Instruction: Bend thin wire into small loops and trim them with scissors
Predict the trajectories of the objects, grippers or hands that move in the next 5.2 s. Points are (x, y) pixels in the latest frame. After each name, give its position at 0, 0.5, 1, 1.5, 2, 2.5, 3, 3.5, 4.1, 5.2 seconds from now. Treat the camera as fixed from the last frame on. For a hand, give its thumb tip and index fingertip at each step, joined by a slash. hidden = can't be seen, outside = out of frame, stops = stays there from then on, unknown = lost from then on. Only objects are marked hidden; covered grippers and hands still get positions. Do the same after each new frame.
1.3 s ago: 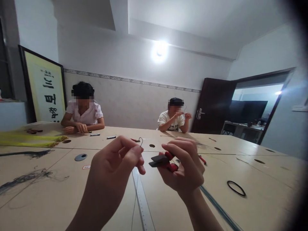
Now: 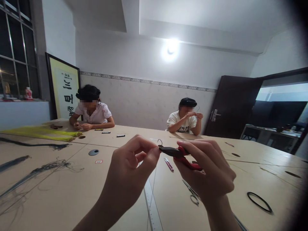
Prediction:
thin wire with small loop: (160, 144) (161, 134) (156, 140) (152, 144) (152, 144) (150, 143) (166, 134) (152, 140) (151, 141) (156, 144)
red and black handled pliers: (178, 155) (175, 147) (171, 152) (163, 152) (169, 156) (168, 153) (180, 145) (169, 153) (169, 152) (157, 166)
left hand: (157, 147)/(160, 160) (141, 149)/(147, 175) (127, 162)/(130, 201) (162, 205)/(164, 225) unknown
right hand: (175, 147)/(176, 145) (174, 149)/(171, 146) (171, 158)/(166, 154) (165, 161)/(161, 157) (169, 166)/(164, 159) (167, 160)/(163, 158) (177, 150)/(175, 149) (171, 158)/(167, 155) (168, 157)/(166, 155) (153, 163)/(157, 160)

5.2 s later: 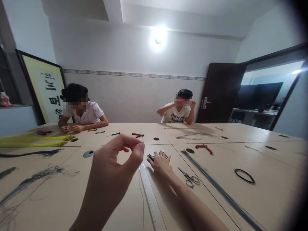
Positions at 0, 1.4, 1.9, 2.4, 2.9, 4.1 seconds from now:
thin wire with small loop: (143, 140) (155, 147) (151, 148) (152, 148) (153, 147) (145, 145)
left hand: (139, 142)/(140, 151) (152, 151)/(157, 158) (149, 152)/(150, 159) (149, 152)/(152, 160) (147, 149)/(148, 158) (144, 148)/(146, 156)
right hand: (149, 156)/(152, 153) (156, 152)/(153, 153) (154, 152)/(151, 154) (153, 152)/(152, 157) (163, 146)/(161, 146) (182, 181)/(184, 176)

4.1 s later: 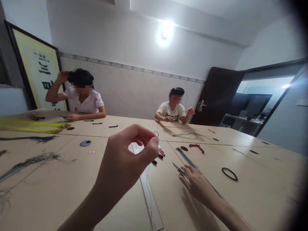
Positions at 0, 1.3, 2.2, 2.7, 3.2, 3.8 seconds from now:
thin wire with small loop: (156, 135) (149, 135) (146, 136) (152, 138) stops
metal scissors: (182, 172) (179, 173) (175, 160) (168, 157) (165, 156) (165, 156)
left hand: (154, 138)/(158, 146) (146, 141)/(149, 149) (142, 140)/(147, 147) (150, 141)/(158, 146) (150, 141)/(159, 146) (150, 139)/(156, 144)
right hand: (177, 174)/(178, 170) (177, 176)/(181, 178) (169, 211)/(153, 167) (162, 190)/(160, 170) (157, 186)/(165, 169) (156, 178)/(164, 171)

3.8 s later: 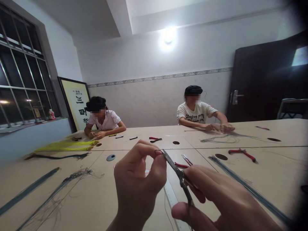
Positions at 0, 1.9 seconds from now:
metal scissors: (180, 175) (186, 180)
right hand: (171, 205)/(184, 195) (177, 205)/(188, 193)

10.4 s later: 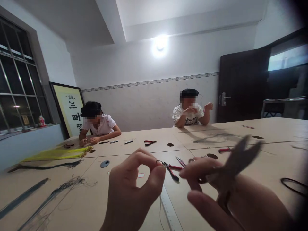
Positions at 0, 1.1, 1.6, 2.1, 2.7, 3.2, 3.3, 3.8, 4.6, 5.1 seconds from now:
thin wire with small loop: (159, 164) (171, 168) (164, 159) (159, 151) (170, 160) (177, 168) (181, 173) (176, 166) (156, 154) (150, 156)
metal scissors: (230, 172) (196, 183) (204, 181) (221, 156) (221, 164) (209, 158) (208, 158) (206, 157) (195, 178) (246, 218)
right hand: (185, 188)/(187, 179) (179, 172)/(181, 182) (177, 172)/(181, 182) (184, 159)/(193, 163) (178, 163)/(178, 162) (178, 165)/(181, 173) (179, 165)/(182, 174) (176, 167)/(179, 175) (181, 213)/(183, 192) unknown

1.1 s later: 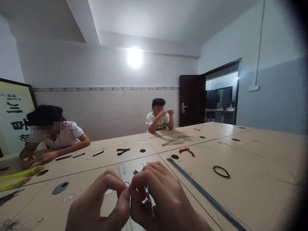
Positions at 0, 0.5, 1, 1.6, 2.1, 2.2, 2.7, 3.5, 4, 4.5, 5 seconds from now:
thin wire with small loop: (127, 185) (122, 175) (118, 167) (130, 174) (135, 181) (138, 187) (135, 180) (115, 170) (110, 173) (108, 175) (112, 178)
metal scissors: (148, 196) (155, 191) (169, 164) (166, 173) (160, 168) (160, 168) (159, 167) (152, 187) (180, 219) (154, 200) (142, 194)
right hand: (135, 187)/(135, 198) (134, 187)/(136, 197) (143, 171)/(150, 174) (136, 177)/(134, 176) (136, 178)/(138, 187) (136, 179)/(138, 188) (134, 182)/(136, 190) (137, 230)/(141, 205) outside outside/(138, 214) outside/(136, 206)

